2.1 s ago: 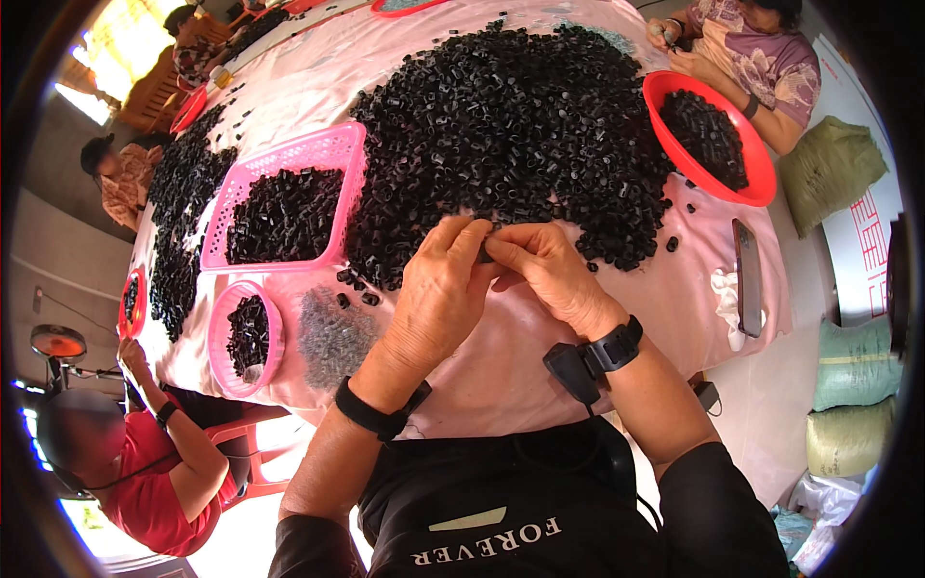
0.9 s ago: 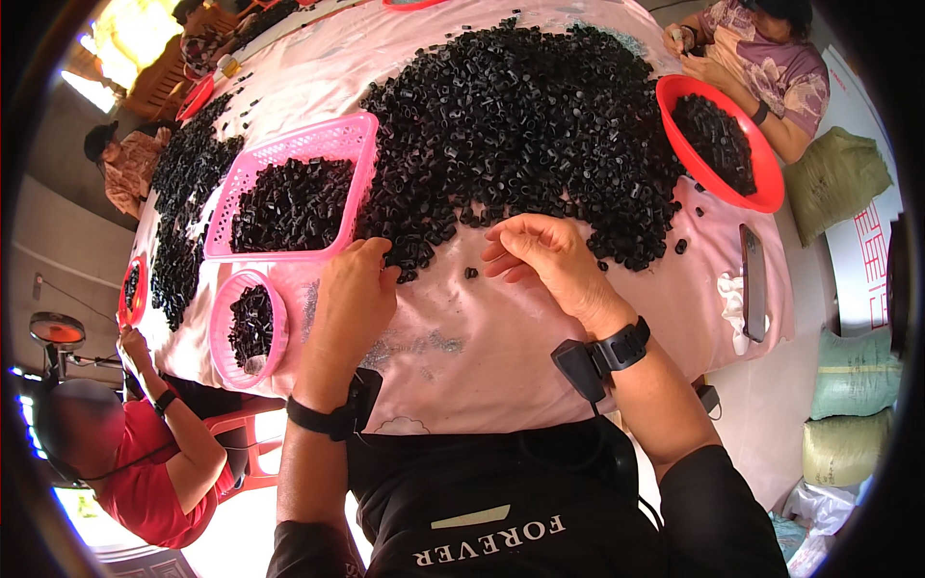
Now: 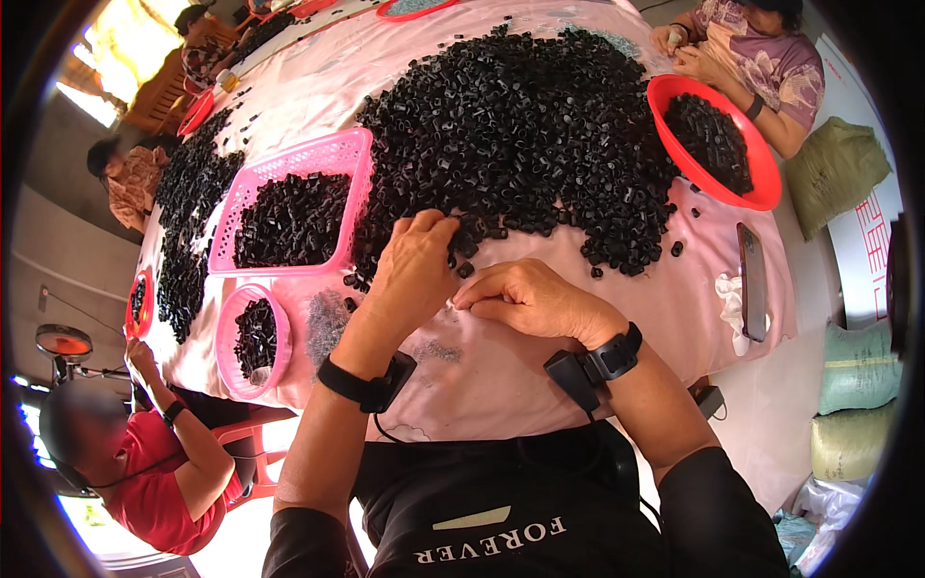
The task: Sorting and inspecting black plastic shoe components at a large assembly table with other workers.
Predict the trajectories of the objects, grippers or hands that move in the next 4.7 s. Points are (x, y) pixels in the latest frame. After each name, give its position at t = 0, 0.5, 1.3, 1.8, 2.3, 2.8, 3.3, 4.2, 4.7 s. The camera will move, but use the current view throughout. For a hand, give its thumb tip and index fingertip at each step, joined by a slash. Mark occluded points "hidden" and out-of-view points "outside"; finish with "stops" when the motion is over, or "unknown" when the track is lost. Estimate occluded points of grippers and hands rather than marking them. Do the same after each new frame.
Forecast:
bunch of black plastic pieces: hidden hidden hidden hidden (438, 241) (428, 246) (426, 253) (427, 258) (442, 252)
left hand: (434, 249)/(448, 219) (450, 199)/(459, 159) (437, 304)/(462, 287) (458, 310)/(470, 296) stops
right hand: (477, 312)/(462, 304) (481, 313)/(459, 297) (509, 262)/(499, 263) (527, 229)/(521, 224) (483, 210)/(473, 186) (436, 266)/(431, 202) (445, 239)/(423, 218) (442, 219)/(422, 209) (486, 231)/(467, 204)

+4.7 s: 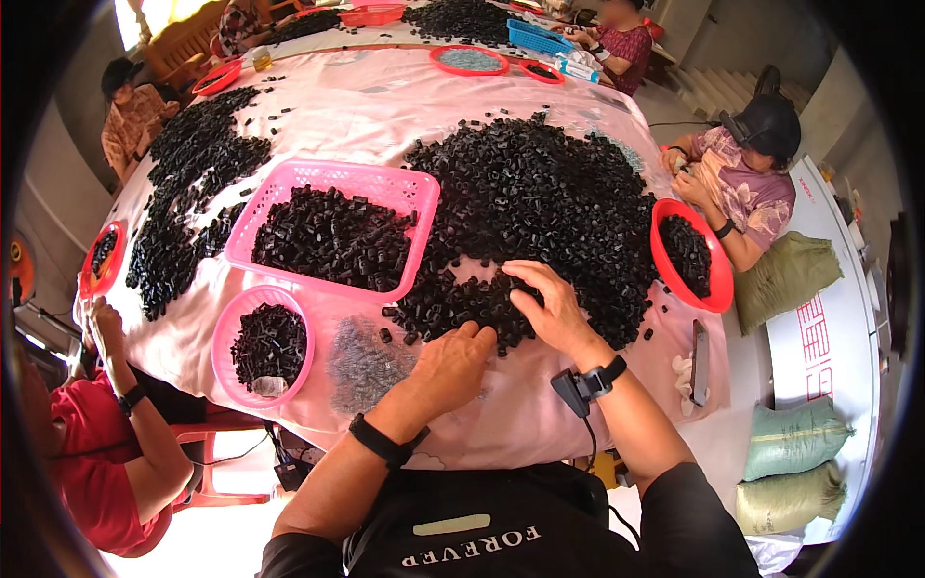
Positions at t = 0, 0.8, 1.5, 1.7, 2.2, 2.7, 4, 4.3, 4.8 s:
bunch of black plastic pieces: (471, 305) (492, 301) (502, 295) (511, 301) (504, 301) (490, 308) (489, 307) (494, 310) (509, 310)
left hand: (477, 362)/(487, 345) (468, 301)/(479, 295) (485, 334)/(506, 326) (476, 310)/(496, 294) (472, 339)/(480, 332) (452, 312)/(460, 296) (446, 308)/(463, 288) (454, 314)/(477, 298) (477, 308)/(502, 297)
right hand: (517, 296)/(505, 270) (514, 306)/(510, 273) (514, 330)/(534, 279) (521, 316)/(539, 280) (519, 316)/(537, 282) (520, 307)/(536, 276) (519, 326)/(534, 280) (512, 327)/(528, 281) (526, 315)/(533, 277)

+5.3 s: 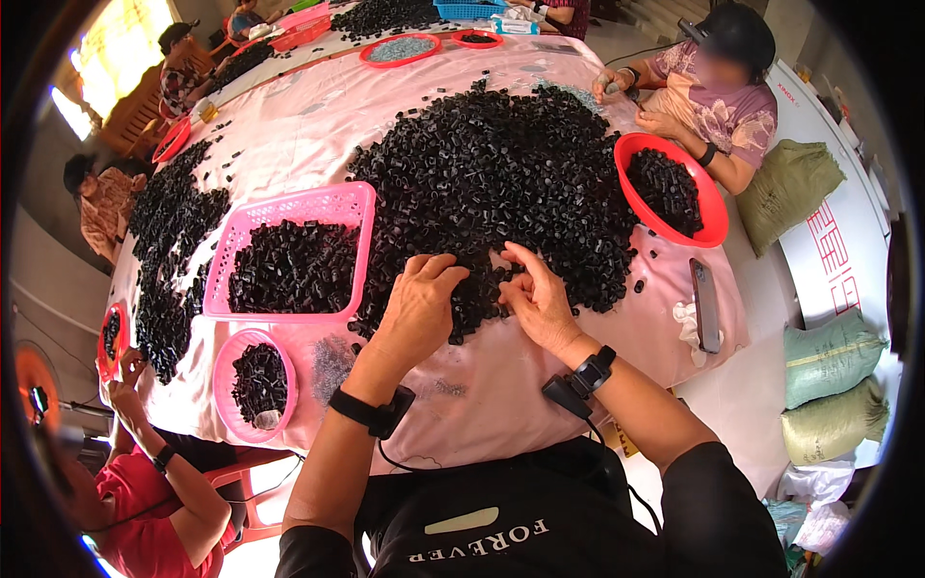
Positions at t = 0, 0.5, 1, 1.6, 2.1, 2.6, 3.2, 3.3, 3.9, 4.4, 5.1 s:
small black plastic piece: hidden hidden hidden hidden hidden hidden hidden hidden (448, 336) (477, 320) (506, 286)
left hand: (441, 297)/(467, 272) (480, 279)/(481, 255) (425, 293)/(432, 271) (430, 310)/(441, 292) (446, 317)/(458, 295) (465, 338)/(483, 322) (458, 326)/(475, 311) (454, 321)/(471, 306) (439, 340)/(454, 324) (468, 333)/(484, 299) (441, 394)/(451, 382)
right hand: (504, 287)/(507, 243) (516, 279)/(522, 241) (503, 288)/(495, 258) (503, 283)/(499, 265) (505, 284)/(495, 270) (507, 291)/(490, 276) (497, 298)/(493, 275) (497, 298)/(493, 275) (484, 318)/(487, 263) (484, 322)/(488, 313) (499, 287)/(500, 290)

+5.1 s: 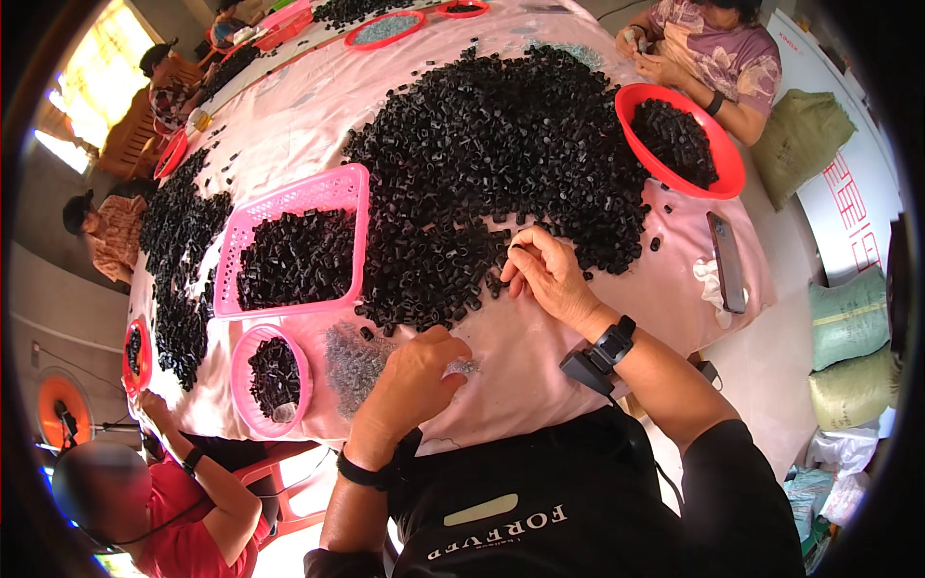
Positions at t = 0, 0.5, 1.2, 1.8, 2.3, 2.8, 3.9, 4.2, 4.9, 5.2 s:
small black plastic piece: (515, 253) (508, 264) (485, 316) (483, 316) (484, 314) (493, 300) (495, 284) stops
left hand: (457, 370)/(465, 357) (460, 358)/(464, 349) (472, 322)/(472, 312) (469, 312)/(468, 313) (469, 310)/(466, 311) (480, 308)/(485, 297) (483, 287)/(486, 278) (477, 290)/(486, 282) (494, 301)/(501, 273) (500, 311)/(501, 268)
right hand: (508, 254)/(509, 257) (505, 268)/(507, 270) (488, 326)/(480, 317) (485, 329)/(483, 316) (484, 327)/(480, 316) (490, 308)/(484, 305) (493, 296)/(490, 290) (491, 302)/(489, 298) (499, 293)/(489, 298) (496, 293)/(492, 298)

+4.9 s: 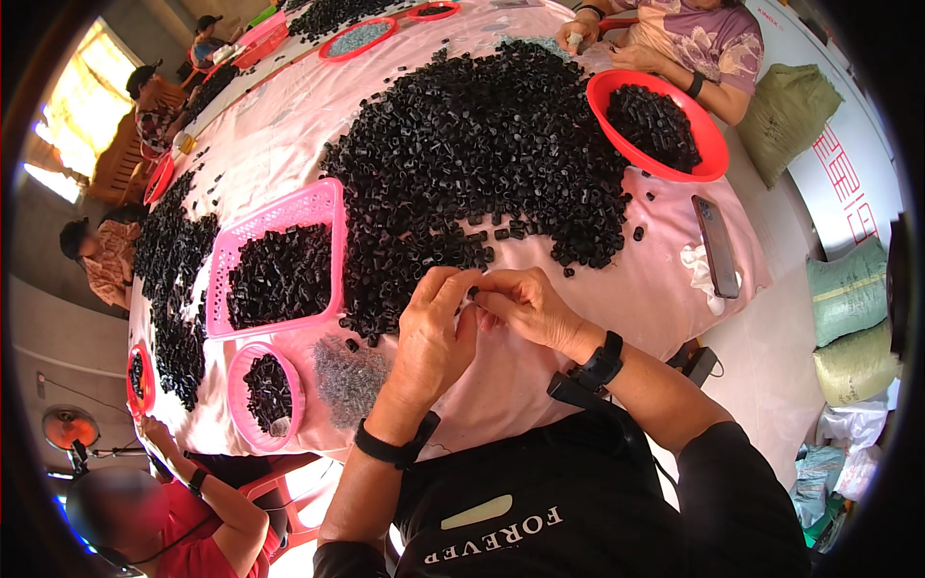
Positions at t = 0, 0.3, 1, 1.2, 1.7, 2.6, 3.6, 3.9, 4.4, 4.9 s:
small black plastic piece: (473, 292) (475, 294) (484, 290) (483, 290) (369, 273) hidden hidden hidden hidden hidden
small black plastic piece: hidden hidden hidden hidden hidden (468, 300) (488, 269) (488, 269) (475, 291) (481, 290)
left hand: (472, 305)/(477, 276) (481, 314)/(478, 271) (482, 314)/(478, 282) (486, 307)/(479, 278) (366, 281)/(359, 261) (459, 309)/(464, 292) (445, 359)/(450, 350) (453, 363)/(457, 358) (452, 302)/(453, 292) (462, 306)/(465, 298)
right hand: (478, 297)/(469, 301) (476, 296)/(472, 302) (480, 300)/(478, 311) (484, 290)/(481, 304) (496, 268)/(483, 281) (475, 307)/(473, 298) (487, 276)/(487, 275) (489, 275)/(489, 273) (476, 304)/(476, 294) (477, 298)/(475, 289)

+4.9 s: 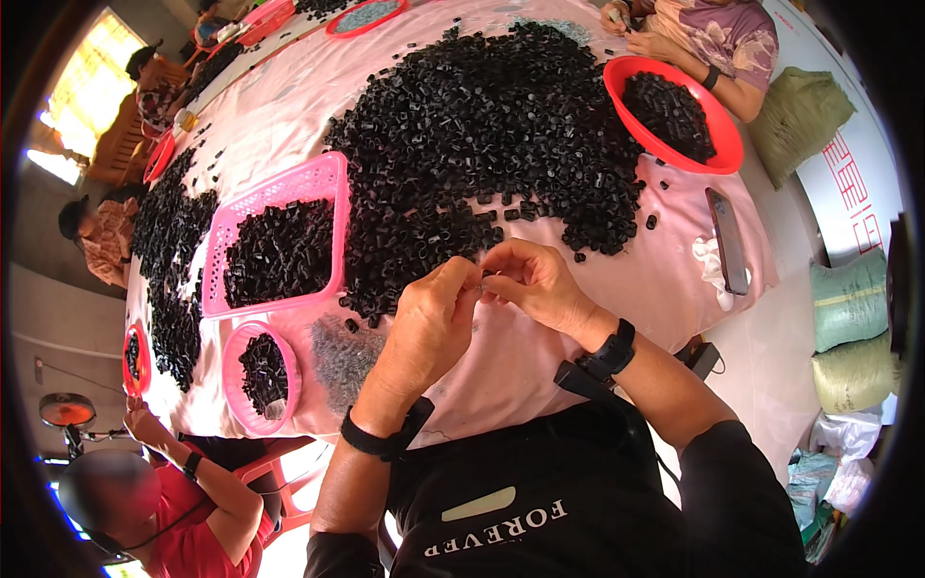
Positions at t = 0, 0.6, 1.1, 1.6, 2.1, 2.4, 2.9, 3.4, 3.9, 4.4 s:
small black plastic piece: (487, 273) (479, 280) (482, 282) (482, 279) (495, 250) (501, 244) (484, 261) (488, 264) (490, 263) (482, 261)
left hand: (468, 288)/(471, 280) (466, 279)/(475, 269) (468, 274)/(480, 268) (470, 277)/(485, 267) (476, 284)/(481, 275) (481, 292)/(486, 285) (472, 263)/(474, 248) (479, 261)/(482, 253) (490, 280)/(489, 239) (482, 278)/(478, 240)
right hand: (483, 281)/(481, 272) (481, 292)/(475, 268) (479, 293)/(475, 268) (480, 286)/(478, 269) (497, 259)/(492, 238) (499, 258)/(494, 237) (487, 275)/(482, 257) (491, 264)/(484, 260) (492, 262)/(486, 258) (485, 266)/(479, 263)

